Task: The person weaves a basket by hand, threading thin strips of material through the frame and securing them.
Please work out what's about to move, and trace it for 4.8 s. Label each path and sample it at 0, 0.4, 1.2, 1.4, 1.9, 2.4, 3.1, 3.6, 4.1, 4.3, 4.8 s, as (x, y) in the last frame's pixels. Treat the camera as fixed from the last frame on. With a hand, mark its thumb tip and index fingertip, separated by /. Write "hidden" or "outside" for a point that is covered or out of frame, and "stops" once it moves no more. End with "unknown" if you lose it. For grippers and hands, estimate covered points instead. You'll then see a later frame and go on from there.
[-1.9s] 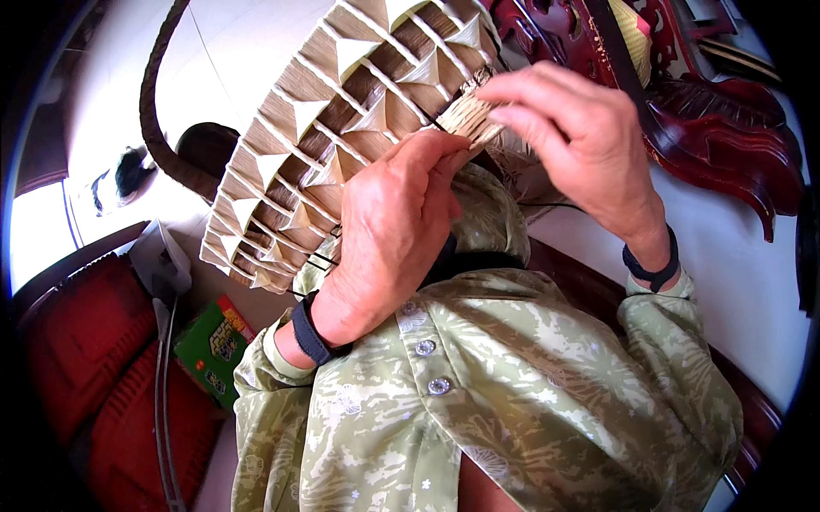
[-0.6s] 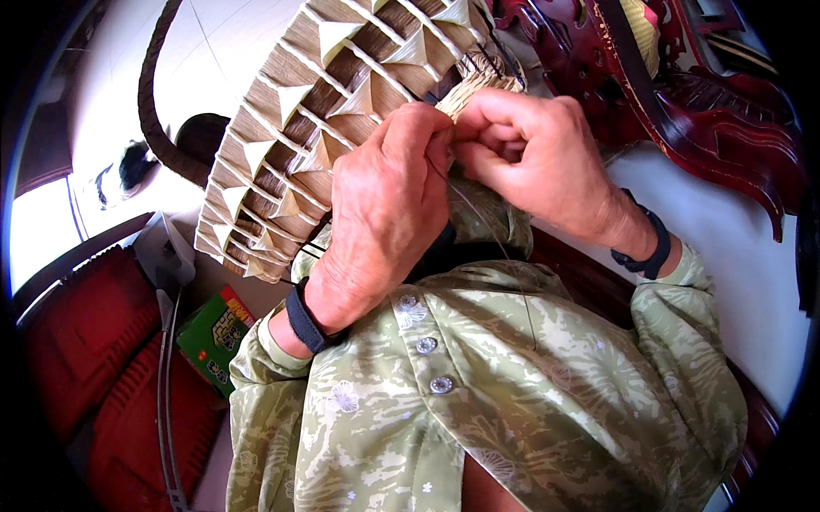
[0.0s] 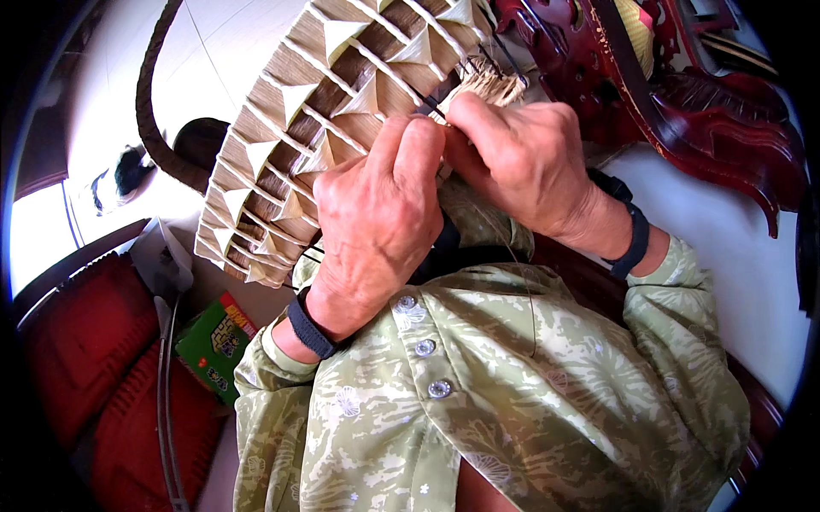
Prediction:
woven basket with brown handle: (343, 115) (343, 117) (337, 125) (335, 126) (333, 128) (342, 108) (387, 36) (404, 23) (400, 31) (396, 30) (387, 37)
thin binding thread: (502, 241) (502, 236) (504, 244) (505, 248) (506, 252) (395, 122) (439, 100) (470, 86) (470, 86) (470, 86) hidden
left hand: (421, 160)/(435, 144) (412, 184)/(436, 150) (432, 204)/(443, 182) (434, 206)/(445, 185) (424, 205)/(438, 183) (421, 119)/(432, 131) (422, 50)/(432, 34) (434, 72)/(433, 71) (450, 102)/(450, 83) (454, 120)/(454, 92) (501, 168)/(476, 84)
right hand: (453, 133)/(469, 126) (449, 129)/(444, 103) (487, 149)/(457, 133) (483, 143)/(461, 133) (461, 140)/(447, 128) (452, 124)/(475, 129) (531, 80)/(526, 91) (463, 117)/(462, 121) (453, 116)/(453, 123) (463, 115)/(467, 122) (583, 120)/(577, 126)

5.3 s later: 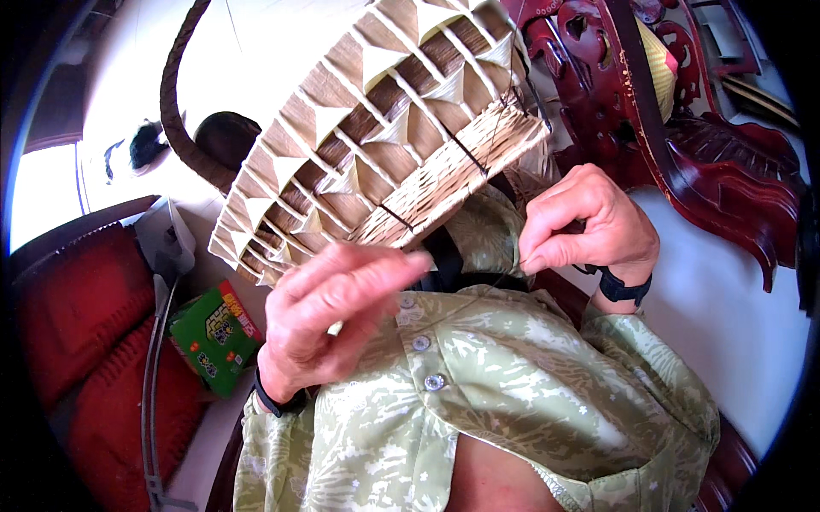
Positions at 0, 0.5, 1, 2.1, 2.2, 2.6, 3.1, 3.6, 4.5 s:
woven basket with brown handle: (372, 141) (372, 141) (356, 159) (353, 175) (355, 176) (353, 177) (354, 181) (350, 173) (354, 170)
left hand: (395, 299)/(423, 265) (391, 285)/(409, 275) (356, 244)/(363, 228) (404, 238)/(397, 235) (402, 241)/(394, 239) (404, 262)/(406, 242) (405, 249)/(406, 238) (412, 240)/(410, 229) (411, 235)/(411, 220)
right hand: (529, 270)/(529, 259) (454, 270)/(458, 222) (475, 184)/(459, 170) (442, 213)/(435, 201) (448, 214)/(439, 203) (440, 221)/(442, 212) (438, 239)/(434, 219) (427, 236)/(429, 220) (432, 247)/(418, 224)

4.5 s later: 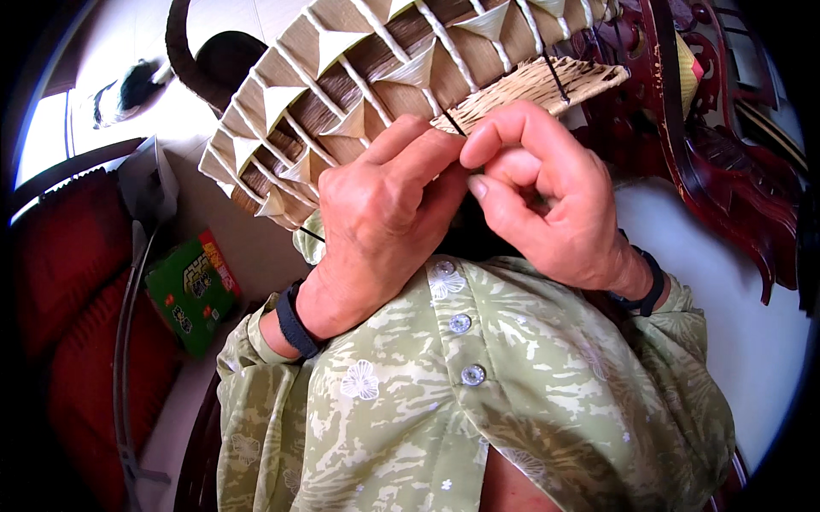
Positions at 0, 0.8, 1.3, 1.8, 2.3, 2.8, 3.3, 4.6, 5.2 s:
woven basket with brown handle: (397, 83) (394, 94) (395, 97) (396, 97) (394, 84) (391, 89) (390, 98) (384, 106) (389, 110)
thin binding thread: hidden (485, 216) (494, 215) (467, 202) (449, 188) (472, 192) (456, 205) (452, 236) (455, 240)
left hand: (450, 171)/(456, 151) (452, 177)/(457, 165) (453, 177)/(453, 166) (443, 178)/(443, 164) (426, 162)/(429, 153) (429, 172)/(432, 162) (418, 188)/(428, 178) (418, 221)/(428, 197) (412, 201)/(414, 192)
right hand: (481, 183)/(470, 153) (487, 172)/(488, 150) (487, 165)/(487, 153) (489, 161)/(489, 150) (479, 194)/(488, 184) (490, 159)/(492, 146) (490, 186)/(490, 172) (452, 181)/(458, 174) (460, 192)/(471, 190)

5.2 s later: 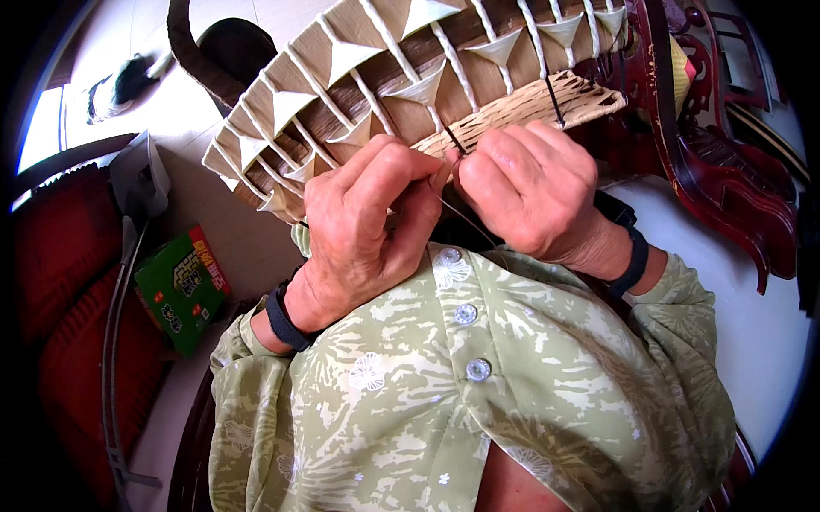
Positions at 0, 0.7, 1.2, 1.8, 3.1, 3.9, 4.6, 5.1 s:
woven basket with brown handle: (407, 92) (402, 88) (400, 91) (355, 58) (319, 38) (385, 17) (315, 64) (324, 46)
long flat tan weaving strip: hidden hidden hidden (351, 239) (435, 150) (433, 208) (451, 187) (464, 152)
left hand: (424, 183)/(429, 172) (423, 194)/(434, 172) (273, 161)/(260, 137) (126, 74)/(141, 43) outside (360, 84)/(326, 89) (278, 138)/(262, 119) (314, 108)/(302, 83)
right hand: (472, 176)/(483, 172) (474, 148)/(472, 134) (476, 156)/(475, 139) (578, 84)/(584, 52) (532, 157)/(537, 169) (507, 147)/(508, 155) (458, 94)/(462, 102) (469, 79)/(467, 82)

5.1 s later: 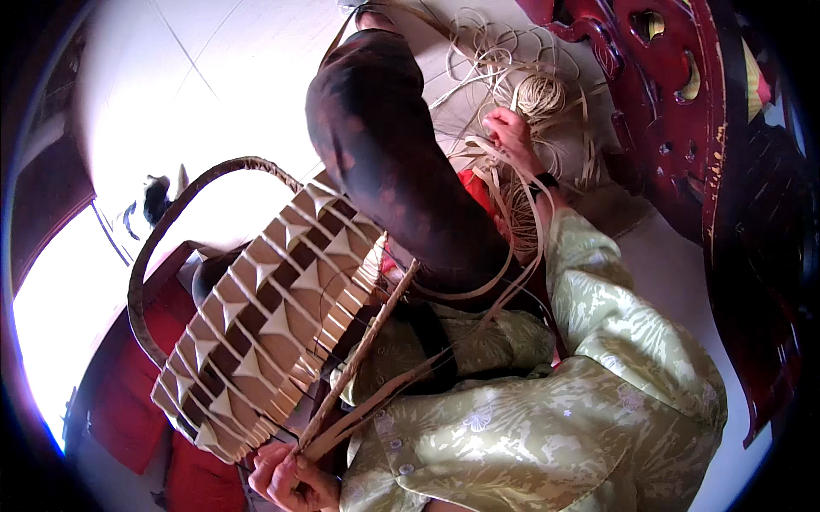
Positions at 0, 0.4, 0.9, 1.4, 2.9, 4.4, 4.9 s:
woven basket with brown handle: (275, 326) (269, 349) (243, 428) (251, 422) (269, 398) (276, 400) (275, 404)
long flat tan weaving strip: (423, 369) (393, 387) (320, 453) (348, 433) (364, 412) stops
left hand: (293, 460)/(282, 457) (293, 431)/(286, 438) (304, 446)/(250, 448) (359, 474)/(331, 461) (310, 436)/(299, 438) (339, 445)/(334, 442) (325, 442)/(319, 447)
right hand: (485, 120)/(484, 123) (530, 85)/(527, 85) (485, 316)/(453, 295) (399, 435)/(381, 436) (346, 395)/(336, 381) (349, 424)/(354, 418) (360, 416)/(356, 410)

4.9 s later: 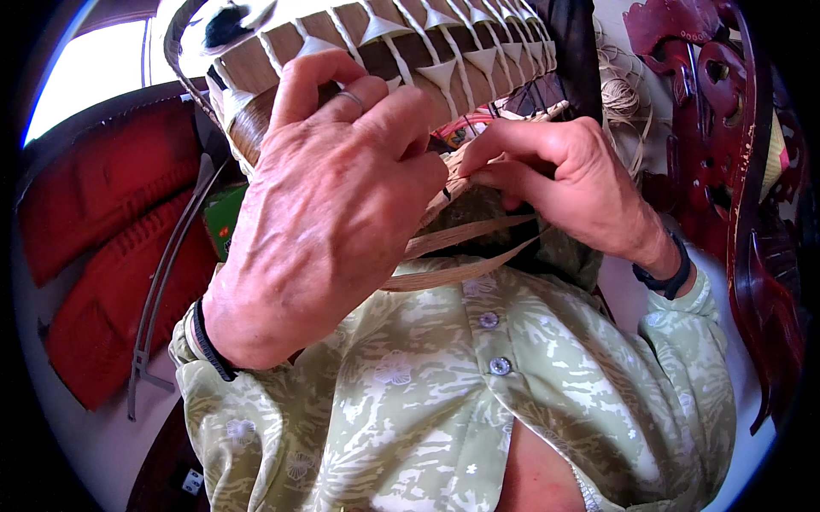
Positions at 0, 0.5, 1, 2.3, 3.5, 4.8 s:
woven basket with brown handle: (391, 83) (379, 85) (387, 88) (393, 112) (399, 93) (392, 120)
thin binding thread: hidden hidden hidden (479, 278) (536, 281) (433, 228)
left hand: (409, 195)/(406, 186) (433, 202)/(436, 191) (428, 212)/(430, 187) (419, 220)/(418, 207) (412, 226)/(422, 210) (409, 271)/(423, 242)
right hand: (485, 174)/(479, 168) (487, 187)/(481, 164) (438, 224)/(465, 192) (508, 231)/(504, 229) (435, 216)/(438, 193) (447, 217)/(441, 206)

